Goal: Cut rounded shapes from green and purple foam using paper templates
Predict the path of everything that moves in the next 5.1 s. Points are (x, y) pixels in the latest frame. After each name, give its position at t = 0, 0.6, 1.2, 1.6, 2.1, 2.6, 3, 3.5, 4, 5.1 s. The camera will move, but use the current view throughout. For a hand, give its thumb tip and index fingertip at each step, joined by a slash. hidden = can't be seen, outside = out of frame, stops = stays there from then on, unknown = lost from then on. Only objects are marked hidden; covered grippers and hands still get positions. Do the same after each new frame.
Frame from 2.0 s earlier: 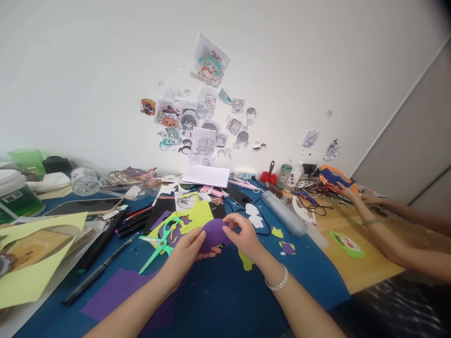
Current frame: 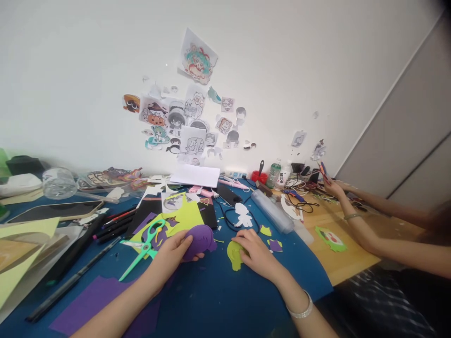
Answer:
rounded purple foam cutout: (199, 240) (198, 240) (197, 245) (198, 239) (197, 240) (203, 234) (201, 240) (199, 240) (204, 246) (267, 245)
left hand: (200, 235)/(202, 234) (197, 235)/(199, 232) (198, 234)/(198, 236) (195, 233)/(191, 231) (191, 235)/(188, 235) (198, 237)/(198, 233) (192, 237)/(193, 235) (192, 237)/(192, 236) (196, 241)/(197, 238) (212, 263)/(214, 266)
right hand: (245, 250)/(232, 242) (247, 246)/(234, 238) (278, 238)/(272, 235) (276, 245)/(279, 244) (269, 243)/(271, 236) (237, 251)/(240, 237) (237, 248)/(238, 240) (237, 248)/(237, 242) (236, 250)/(235, 242) (269, 245)/(267, 250)

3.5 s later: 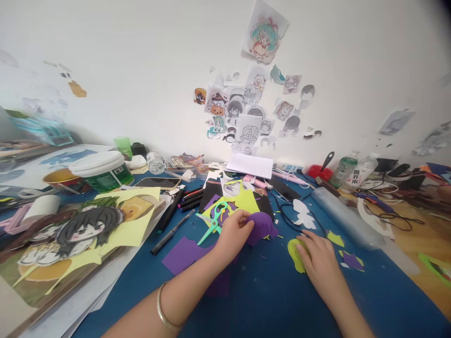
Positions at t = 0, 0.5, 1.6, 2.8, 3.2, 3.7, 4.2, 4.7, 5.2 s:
rounded purple foam cutout: (261, 226) (266, 234) (343, 253) (313, 248) (302, 247) (305, 251) (303, 246) (301, 248) (301, 243)
rounded green foam cutout: (298, 253) (300, 255) (308, 253) (297, 252) hidden hidden hidden hidden hidden
small purple and green foam piece: (352, 261) (352, 261) (352, 261) (352, 261) (352, 261) (347, 254) (324, 249) (309, 244) (305, 242)
left hand: (254, 222)/(254, 221) (258, 227)/(258, 224) (277, 253)/(277, 256) (287, 231)/(291, 233) (291, 244)/(291, 238) (292, 245)/(293, 240) (295, 242)/(301, 239) (301, 234)/(305, 236) (298, 238)/(302, 235)
right hand: (299, 245)/(296, 239) (299, 247)/(296, 238) (347, 255)/(340, 259) (319, 249)/(314, 243) (306, 253)/(308, 237) (348, 254)/(354, 256) (331, 252)/(336, 248) (311, 243)/(312, 239) (301, 255)/(305, 255)

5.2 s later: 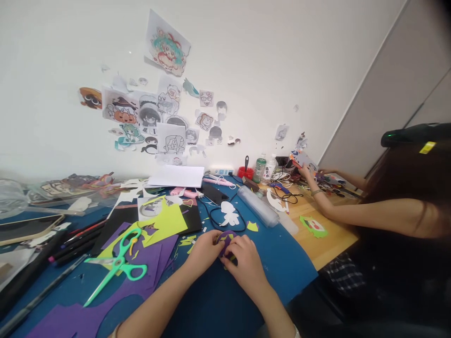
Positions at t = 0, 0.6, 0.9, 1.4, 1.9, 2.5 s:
rounded purple foam cutout: (225, 246) (232, 249) (234, 251) (235, 250) (231, 255) (233, 254)
small purple and green foam piece: (228, 244) (234, 247) (236, 248) (236, 249) (237, 254) (237, 253)
left hand: (222, 242)/(227, 238) (226, 246)/(229, 241) (225, 252)/(231, 246) (227, 256)/(233, 246) (225, 251)/(231, 240) (227, 247)/(228, 233)
right hand: (225, 258)/(227, 257) (244, 244)/(243, 239) (239, 254)/(239, 247) (237, 255)/(237, 247) (253, 226)/(250, 223) (251, 229)/(246, 231)

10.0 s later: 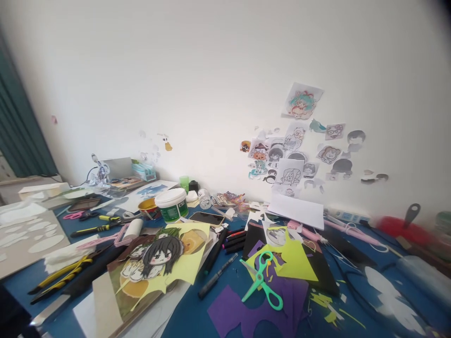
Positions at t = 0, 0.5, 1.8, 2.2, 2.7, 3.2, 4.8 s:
brown book with cut yellow sheet: (156, 266) (160, 260) (175, 238) (173, 236) (176, 241) (174, 261) hidden
black-haired character cutout: (161, 254) (161, 254) hidden hidden hidden (177, 243) (175, 255)

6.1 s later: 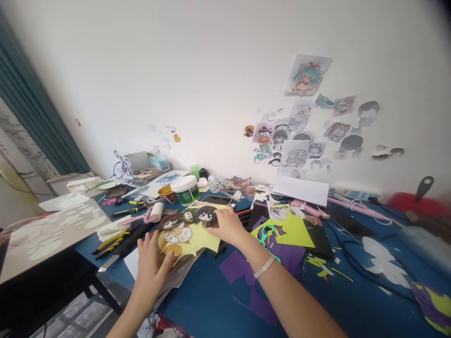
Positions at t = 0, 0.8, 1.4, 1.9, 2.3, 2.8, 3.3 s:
blond character cutout: (178, 235) (184, 230) (184, 233) (190, 228) (192, 226) (188, 225) (188, 233)
brown-haired character cutout: (169, 223) (173, 221) (171, 221) (171, 218) (170, 220) (158, 218) (174, 222)
left hand: (170, 247)/(158, 231) (174, 227)/(161, 217) (168, 223)/(159, 214) (166, 219)/(159, 212) (165, 223)/(160, 214) (152, 229)/(148, 219) (165, 230)/(170, 222)
right hand: (207, 229)/(214, 213) (189, 237)/(189, 223) (191, 244)/(192, 222) (202, 237)/(188, 223) (204, 232)/(190, 220) (195, 234)/(194, 219) (195, 234)/(194, 226)

